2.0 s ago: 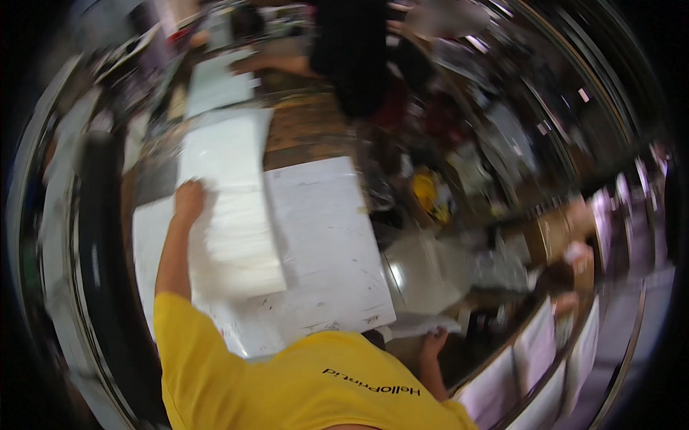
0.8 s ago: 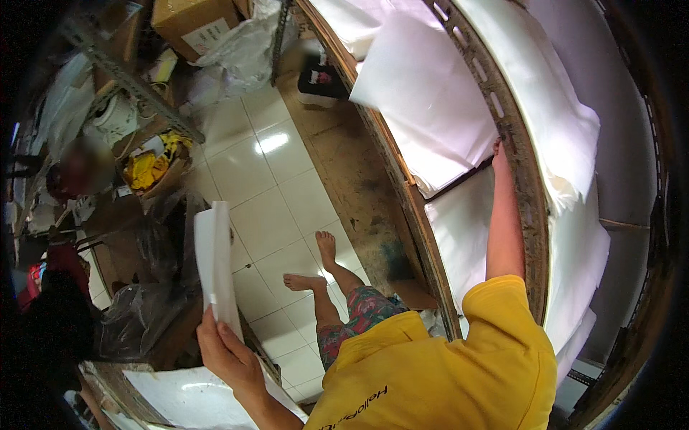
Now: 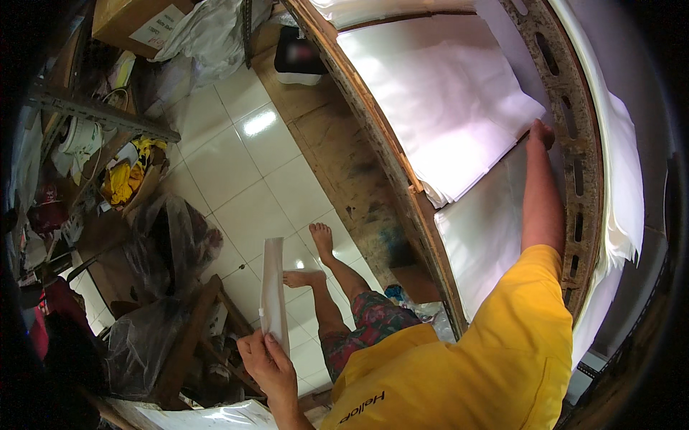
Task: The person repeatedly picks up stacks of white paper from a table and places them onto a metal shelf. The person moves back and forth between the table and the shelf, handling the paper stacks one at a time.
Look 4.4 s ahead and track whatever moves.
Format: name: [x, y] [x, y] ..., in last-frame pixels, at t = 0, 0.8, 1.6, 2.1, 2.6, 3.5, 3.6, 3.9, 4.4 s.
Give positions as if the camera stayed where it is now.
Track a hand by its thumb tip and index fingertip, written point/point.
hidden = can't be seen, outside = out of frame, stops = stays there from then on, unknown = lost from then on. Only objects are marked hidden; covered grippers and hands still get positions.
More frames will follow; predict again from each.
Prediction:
white printed sheet: [273, 290] [265, 352] [266, 298] [280, 290] [263, 318] [426, 89] [414, 99] [431, 105] [431, 105]
white printed sheet: outside outside outside outside outside [164, 355] [185, 349] [236, 343] [299, 329]
left hand: [268, 339]/[263, 332] [310, 340]/[305, 338] outside outside outside outside outside outside [329, 413]/[323, 411]
right hand: [535, 118]/[536, 124] [397, 209]/[388, 188] [274, 242]/[263, 238] [289, 233]/[279, 230] [279, 253]/[264, 232] [460, 127]/[457, 129] [451, 126]/[446, 128] [442, 117]/[434, 121] [409, 239]/[407, 212]

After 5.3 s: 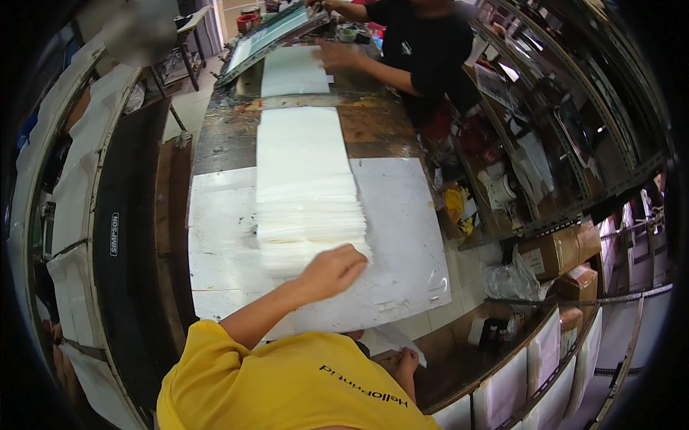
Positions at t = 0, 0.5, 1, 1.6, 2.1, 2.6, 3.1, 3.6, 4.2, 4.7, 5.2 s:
white printed sheet: [398, 342] [381, 345] [366, 359] [377, 373] [446, 405] outside outside outside outside stops
white printed sheet: [294, 71] [294, 71] [288, 131] [318, 131] [455, 309] [394, 358] [356, 355] [362, 358] [382, 370] [391, 375] [377, 353]
left hand: [361, 268]/[363, 266] [245, 216]/[249, 215] [269, 164]/[272, 153] [325, 167]/[331, 157] [441, 357]/[461, 351] [390, 368]/[407, 369] [360, 352]/[369, 351] [355, 359]/[363, 357] [355, 366]/[362, 364] [360, 385]/[364, 377] [278, 230]/[277, 219]
right hand: [406, 348]/[406, 349] [390, 345]/[392, 347] [383, 370]/[383, 371] [382, 376]/[391, 373] outside outside outside outside outside [375, 374]/[373, 373] [387, 359]/[389, 355]

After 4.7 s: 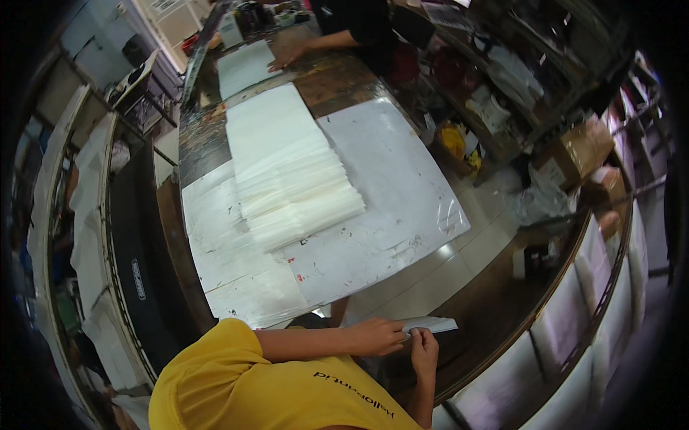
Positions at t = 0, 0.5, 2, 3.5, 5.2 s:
white printed sheet: [425, 326] [412, 307] [473, 329] [492, 396] [492, 396]
white printed sheet: [245, 68] [245, 68] [262, 95] [390, 345] [329, 349]
left hand: [398, 347]/[400, 337] [258, 196]/[255, 186] [240, 108]/[243, 100] [375, 346]/[383, 342] [221, 240]/[220, 229]
right hand: [415, 332]/[412, 332] [427, 314]/[428, 309] [485, 360]/[493, 358] [429, 386]/[445, 381] [353, 357]/[353, 358]

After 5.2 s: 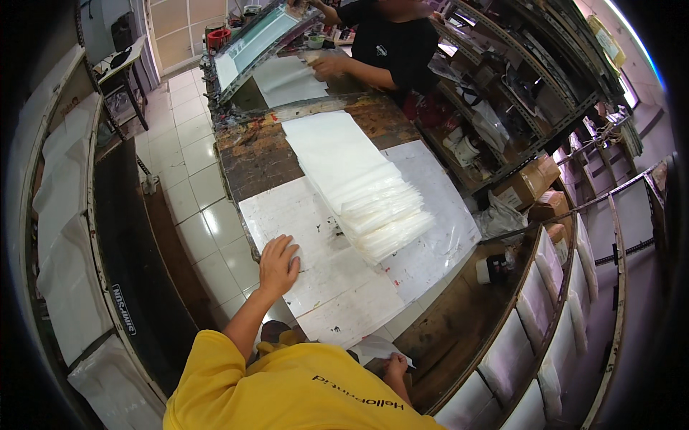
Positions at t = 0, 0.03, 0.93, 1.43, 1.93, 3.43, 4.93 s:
white printed sheet: [377, 350] [377, 351] [375, 371] [405, 376] [465, 391] [477, 404] hidden
white printed sheet: [289, 83] [289, 83] [305, 124] [319, 150] [460, 334] [419, 361] [452, 403]
left hand: [296, 260]/[295, 248] [296, 260]/[295, 248] [286, 167]/[286, 166] [334, 196]/[335, 186] [439, 371]/[457, 368] [374, 376]/[378, 372] [321, 290]/[321, 283]
right hand: [393, 353]/[392, 354] [393, 354]/[392, 355] [393, 379]/[392, 381] [402, 379]/[410, 374] outside [420, 394]/[426, 385] outside

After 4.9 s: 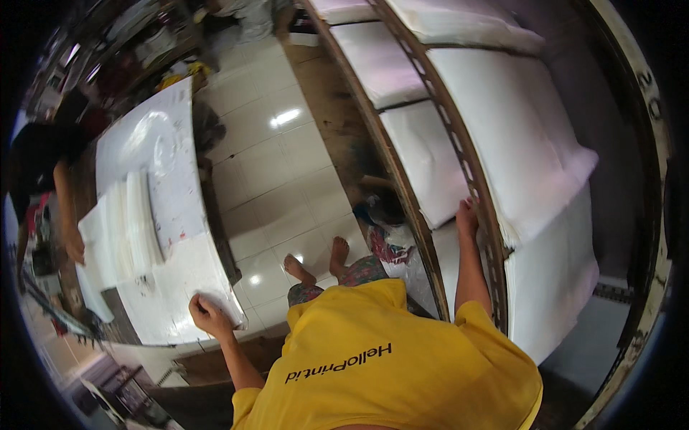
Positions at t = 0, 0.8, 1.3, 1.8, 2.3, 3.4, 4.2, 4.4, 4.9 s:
white printed sheet: [425, 161] [434, 183] stops
white printed sheet: [93, 290] [110, 298] [167, 303] [321, 285] [402, 225] [487, 262] [487, 260] [479, 264] [479, 264]
left hand: [200, 298]/[197, 293] [132, 314]/[133, 316] [216, 320]/[214, 312] [285, 316]/[284, 300] [232, 284]/[232, 273] [213, 286]/[214, 276] [212, 285]/[211, 275] [215, 284]/[214, 275] [240, 290]/[237, 281]
right hand: [463, 199]/[470, 197] [389, 198]/[393, 188] [236, 324]/[223, 290] [377, 306]/[380, 298] [461, 244]/[468, 238] [540, 285]/[541, 288] [541, 290]/[542, 293] [541, 282]/[542, 284] [373, 297]/[371, 294]

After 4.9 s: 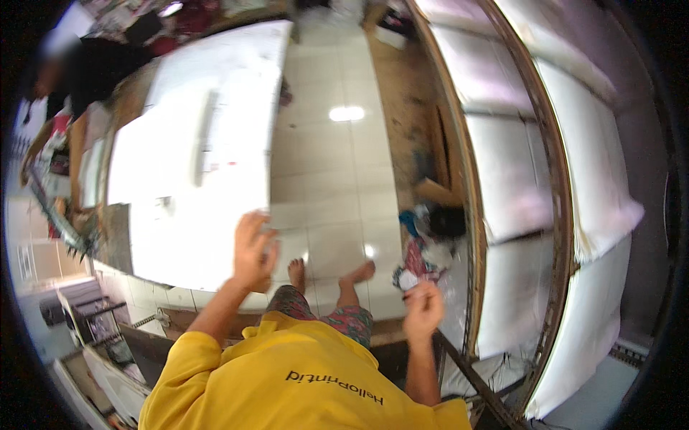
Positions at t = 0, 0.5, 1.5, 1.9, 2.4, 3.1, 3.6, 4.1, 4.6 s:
left hand: [273, 247]/[274, 236] [278, 342]/[284, 352] [225, 343]/[234, 341] [209, 339]/[216, 335] [208, 332]/[215, 328] [215, 325]/[219, 322] [210, 329]/[219, 324] [220, 330]/[228, 327] [214, 328]/[225, 325]
right hand: [420, 293]/[418, 289] [206, 365]/[191, 358] [167, 351]/[164, 345] [169, 352]/[156, 344] [168, 351]/[156, 344] [164, 340]/[163, 337] [173, 349]/[164, 342] [183, 349]/[166, 341] [181, 345]/[168, 338]

